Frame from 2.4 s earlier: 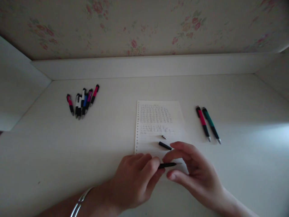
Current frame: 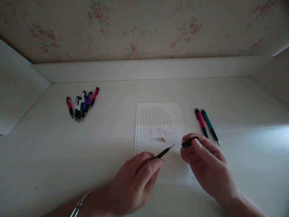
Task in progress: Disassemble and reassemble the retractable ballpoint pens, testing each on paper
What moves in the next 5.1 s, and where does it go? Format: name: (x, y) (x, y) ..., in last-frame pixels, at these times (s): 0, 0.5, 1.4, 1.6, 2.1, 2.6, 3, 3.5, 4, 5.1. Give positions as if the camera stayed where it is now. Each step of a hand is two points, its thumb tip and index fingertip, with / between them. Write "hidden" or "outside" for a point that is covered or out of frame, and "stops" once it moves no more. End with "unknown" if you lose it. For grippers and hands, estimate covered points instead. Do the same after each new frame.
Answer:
green retractable pen: (155, 158) (155, 165) (155, 170) (155, 170) (155, 171) (154, 171) (154, 171) (154, 175) (160, 166) (150, 163)
black rubber grip sleeve: (190, 142) (184, 148) (185, 143) (183, 147) (179, 151) (178, 151) (178, 151) (167, 165) (167, 161) (161, 156)
silver pen tip cone: (163, 139) (163, 139) (163, 139) (163, 139) (163, 139) (163, 139) (163, 139) (163, 139) (163, 139) (175, 148)
left hand: (155, 170)/(164, 163) (170, 198)/(163, 173) (173, 196)/(169, 173) (172, 196)/(169, 174) (166, 189)/(169, 176) (157, 179)/(169, 175) (157, 178)/(168, 174) (156, 183)/(170, 177) (157, 179)/(169, 172) (155, 162)/(161, 159)
right hand: (193, 140)/(186, 139) (188, 145)/(181, 143) (190, 143)/(181, 141) (187, 145)/(179, 143) (180, 149)/(175, 149) (179, 149)/(174, 151) (178, 150)/(175, 150) (166, 165)/(165, 166) (172, 145)/(165, 136) (175, 150)/(174, 148)

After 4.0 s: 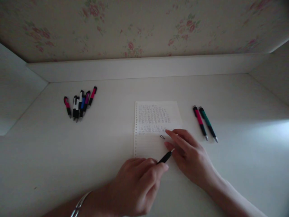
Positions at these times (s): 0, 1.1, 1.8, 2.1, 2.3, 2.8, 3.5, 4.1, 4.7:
green retractable pen: (159, 163) (149, 160) (157, 159) (157, 159) (158, 160) (157, 160) (158, 162) (158, 162) (165, 163)
black rubber grip sleeve: (165, 158) (160, 154) (163, 156) (162, 157) (163, 158) (163, 157) (164, 159) (164, 159) (171, 158)
silver pen tip cone: (162, 137) (174, 145) (170, 153) (170, 153) (171, 154) (171, 153) (172, 155) (172, 155) (178, 152)
left hand: (156, 176)/(167, 168) (154, 159)/(160, 156) (156, 163)/(162, 159) (156, 163)/(163, 160) (155, 164)/(162, 162) (155, 164)/(162, 162) (155, 167)/(162, 161) (156, 168)/(163, 162) (165, 182)/(170, 165)
right hand: (171, 142)/(164, 133) (174, 147)/(172, 145) (170, 151)/(168, 154) (170, 151)/(171, 158) (171, 152)/(171, 158) (175, 153)/(167, 152) (173, 157)/(169, 141) (171, 158)/(165, 150) (177, 152)/(178, 137)

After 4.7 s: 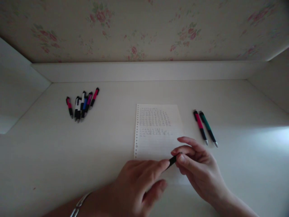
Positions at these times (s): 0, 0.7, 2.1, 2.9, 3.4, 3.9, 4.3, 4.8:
green retractable pen: (166, 166) (168, 181) (176, 171) (176, 143) (178, 138) (178, 137) (179, 138) (187, 146)
black rubber grip sleeve: (172, 161) (172, 163) (179, 156) (157, 142) (161, 139) (160, 140) (161, 140) (165, 131)
silver pen tip cone: (179, 156) (175, 148) (181, 140) (149, 142) (154, 140) (154, 140) (155, 140) (159, 127)
sheet of lined paper: (159, 140) (159, 140) (164, 144) stops
left hand: (165, 186)/(171, 168) outside/(175, 199) outside/(189, 195) (171, 215)/(167, 210) (171, 211)/(167, 208) (173, 215)/(166, 208) (173, 215)/(166, 209) (174, 213)/(173, 209)
right hand: (178, 155)/(179, 141) (173, 164)/(159, 155) (166, 149)/(166, 152) (152, 131)/(148, 139) (160, 133)/(157, 137) (159, 133)/(158, 139) (160, 133)/(159, 139) (165, 126)/(163, 124)

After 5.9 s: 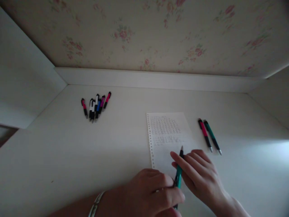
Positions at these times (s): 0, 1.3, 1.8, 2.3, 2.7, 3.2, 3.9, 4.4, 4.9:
green retractable pen: (178, 177) (215, 136) (218, 137) (215, 136) stops
black rubber grip sleeve: (181, 157) (222, 145) (225, 146) (221, 145) stops
silver pen tip cone: (182, 148) (222, 153) (225, 154) (222, 152) stops
pink retractable pen: (84, 108) (84, 108) (85, 107) (104, 105) (110, 107) (140, 141) (180, 170) (175, 164) (172, 160)
black rubber grip sleeve: (86, 113) hidden hidden hidden hidden (136, 152) (176, 185) (174, 178) (175, 174)
silver pen tip cone: (87, 117) hidden hidden hidden hidden (133, 161) (173, 199) (173, 193) (178, 187)
pink retractable pen: (107, 101) (107, 101) (107, 101) (122, 110) (128, 118) (132, 118) stops
purple retractable pen: (102, 104) (102, 104) (102, 104) (117, 110) (122, 116) (125, 116) stops
blue retractable pen: (98, 107) (98, 107) (98, 107) (111, 112) (114, 117) stops
white retractable pen: (97, 102) (97, 102) (97, 102) (113, 107) (118, 111) stops
white retractable pen: (91, 109) (91, 109) (91, 109) (107, 108) (112, 110) (109, 114) stops
left hand: outside/(185, 202) (109, 104)/(105, 102) (91, 102)/(87, 99) (108, 102)/(108, 102) (112, 105)/(114, 103) (144, 130)/(143, 127) (186, 166)/(184, 177) (180, 159)/(177, 168) (176, 156)/(173, 161)
right hand: (176, 163)/(169, 154) (218, 136)/(217, 138) (219, 136)/(216, 137) (218, 137)/(215, 137) (220, 137)/(217, 136) (208, 144)/(198, 144) (185, 146)/(172, 147) (183, 147)/(171, 150) (176, 157)/(167, 156)

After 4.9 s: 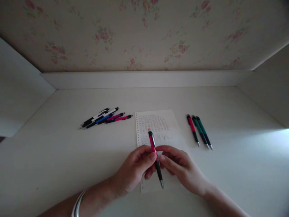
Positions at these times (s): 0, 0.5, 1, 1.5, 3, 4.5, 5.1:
pink retractable pen: (155, 157) (141, 166) (137, 176) (135, 165) (134, 164) (134, 161) (136, 161)
black rubber grip sleeve: (159, 172) (157, 162) (158, 169) (154, 161) (153, 155) (157, 153) (157, 151)
silver pen tip cone: (162, 184) (166, 161) (164, 161) (162, 161) hidden hidden (156, 148)
left hand: (157, 153)/(157, 159) (156, 164)/(151, 163) (155, 168)/(143, 184) (151, 158)/(139, 175) (149, 158)/(140, 172) (142, 154)/(140, 172) (147, 156)/(140, 173)
right hand: (159, 155)/(153, 154) (163, 154)/(165, 173) (160, 164)/(163, 178) (163, 160)/(160, 156) (164, 151)/(159, 151) (164, 157)/(159, 157) (166, 152)/(162, 153)

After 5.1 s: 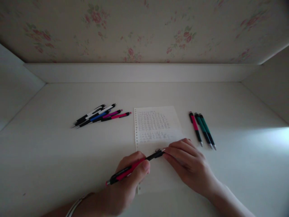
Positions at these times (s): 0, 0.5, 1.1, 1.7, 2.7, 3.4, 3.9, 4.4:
pink retractable pen: (134, 166) (158, 184) (166, 175) (165, 173) (160, 171) (158, 169) (162, 171) (162, 174)
right hand: (168, 154)/(164, 155) (167, 160)/(163, 175) (174, 157)/(165, 159) (172, 161)/(171, 162) (176, 156)/(167, 154) (175, 156)/(169, 155) (177, 155)/(169, 156) (177, 158)/(170, 157)

